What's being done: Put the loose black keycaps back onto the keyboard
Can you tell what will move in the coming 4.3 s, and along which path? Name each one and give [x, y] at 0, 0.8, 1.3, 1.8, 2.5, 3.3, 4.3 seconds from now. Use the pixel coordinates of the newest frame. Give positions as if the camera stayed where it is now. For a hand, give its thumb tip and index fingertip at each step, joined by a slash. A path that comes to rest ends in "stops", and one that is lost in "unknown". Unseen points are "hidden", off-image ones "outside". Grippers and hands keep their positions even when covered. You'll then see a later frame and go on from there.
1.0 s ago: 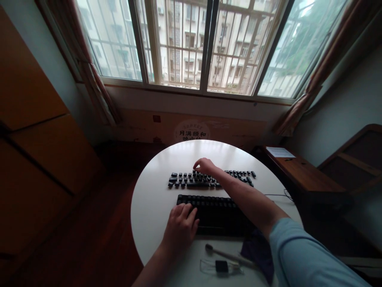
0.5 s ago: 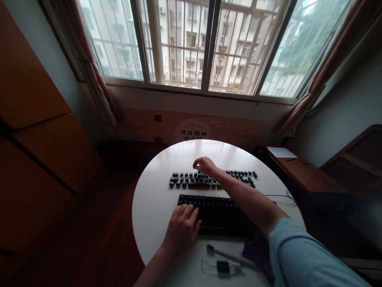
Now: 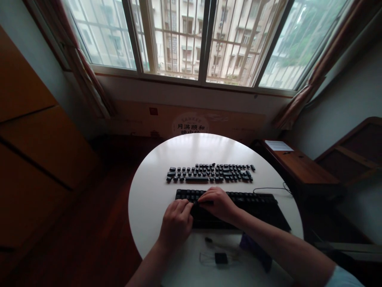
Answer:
black keycap: hidden hidden [197, 167] [197, 166] [203, 164] [204, 201] [203, 203]
left hand: [187, 212]/[194, 205] [186, 214]/[194, 210] [193, 216]/[201, 206] [199, 217]/[201, 203] [200, 218]/[202, 204] [190, 213]/[196, 214] [189, 214]/[196, 210]
right hand: [201, 205]/[198, 204] [200, 206]/[200, 209] [205, 189]/[200, 187] [197, 163]/[197, 163] [202, 164]/[201, 164] [206, 206]/[203, 201] [206, 205]/[198, 190]

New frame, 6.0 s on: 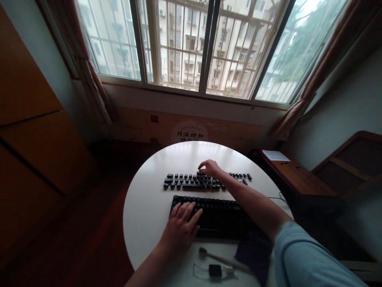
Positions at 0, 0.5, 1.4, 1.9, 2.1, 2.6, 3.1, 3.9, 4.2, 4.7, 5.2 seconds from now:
black keycap: [198, 173] [198, 172] [208, 208] [208, 209] [207, 209] hidden hidden hidden hidden hidden hidden
black keycap: hidden hidden hidden hidden [202, 172] [202, 172] [202, 172] [202, 172] [201, 172] [210, 210] [212, 211]
left hand: [198, 224]/[202, 211] [199, 225]/[202, 211] [195, 228]/[199, 211] [195, 221]/[204, 211] [194, 218]/[200, 207] [192, 217]/[199, 209] [201, 219]/[205, 210] [199, 222]/[206, 211] [197, 220]/[205, 209] [188, 209]/[191, 200] [179, 186]/[180, 178]
right hand: [201, 171]/[199, 170] [199, 171]/[196, 170] [209, 214]/[204, 209] [208, 212]/[201, 200] [209, 213]/[201, 200] [207, 211]/[196, 197] [207, 213]/[202, 192] [203, 171]/[201, 170] [202, 171]/[199, 171] [211, 212]/[209, 209] [213, 213]/[210, 215]

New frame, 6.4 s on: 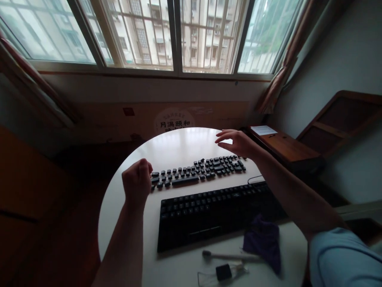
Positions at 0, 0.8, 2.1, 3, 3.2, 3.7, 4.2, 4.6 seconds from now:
left hand: [146, 161]/[152, 175] [179, 186]/[179, 189] [189, 186]/[189, 189] [192, 187]/[193, 190] [193, 187]/[193, 190] [195, 189]/[196, 191] [196, 191]/[197, 193] [198, 194]/[199, 194]
right hand: [219, 145]/[216, 145] [201, 157]/[196, 157] [216, 209]/[216, 208] [216, 210]/[216, 211] [216, 210]/[215, 213] [215, 211]/[214, 215] [215, 207]/[214, 207] [215, 207]/[215, 212]

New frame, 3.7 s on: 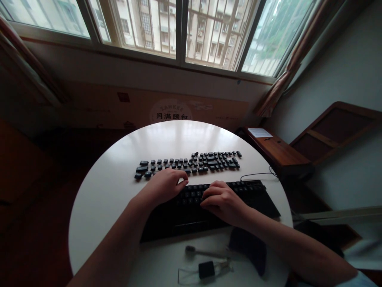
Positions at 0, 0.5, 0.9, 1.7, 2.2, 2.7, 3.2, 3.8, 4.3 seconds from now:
black keycap: hidden hidden hidden [192, 155] [193, 157] [211, 199] [209, 199] hidden hidden
left hand: [185, 182]/[186, 184] [186, 184]/[187, 186] [188, 187]/[188, 188] [185, 190]/[188, 188] stops
right hand: [204, 206]/[202, 210] [204, 202]/[203, 202] [204, 202]/[204, 208] [194, 154]/[192, 153] [194, 159]/[193, 159] [214, 201]/[212, 201] [214, 199]/[213, 202] [203, 154]/[200, 153] [194, 153]/[193, 150]

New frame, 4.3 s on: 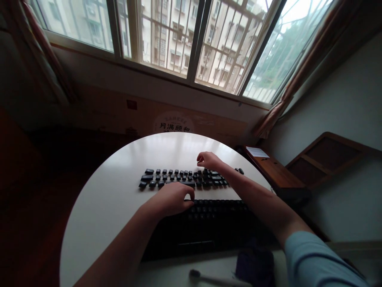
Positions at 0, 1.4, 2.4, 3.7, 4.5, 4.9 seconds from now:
black keycap: [199, 165] [217, 216] [218, 214] hidden hidden hidden
black keycap: hidden hidden hidden [208, 167] [222, 171] [227, 210]
left hand: [191, 204]/[194, 202] [197, 201]/[190, 203] [197, 202]/[190, 204] [198, 205]/[193, 207] stops
right hand: [199, 166]/[198, 163] [217, 220]/[219, 216] [222, 218]/[217, 215] [210, 166]/[207, 165] [224, 174]/[221, 172] [233, 214]/[231, 216]

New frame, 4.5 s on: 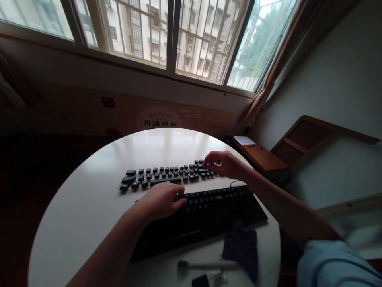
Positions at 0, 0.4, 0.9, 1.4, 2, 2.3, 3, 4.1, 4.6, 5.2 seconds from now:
black keycap: [205, 165] [213, 202] [212, 205] [213, 206] hidden hidden hidden hidden hidden hidden
black keycap: hidden hidden hidden hidden [200, 163] [196, 163] [219, 201] [217, 204] hidden hidden
right hand: [207, 168]/[204, 166] [218, 204]/[217, 207] [220, 206]/[218, 212] [214, 210]/[215, 213] [203, 162]/[200, 161] [198, 163]/[196, 162] [221, 205]/[222, 204] [220, 205]/[218, 208] [218, 193]/[214, 192] [202, 161]/[200, 160]

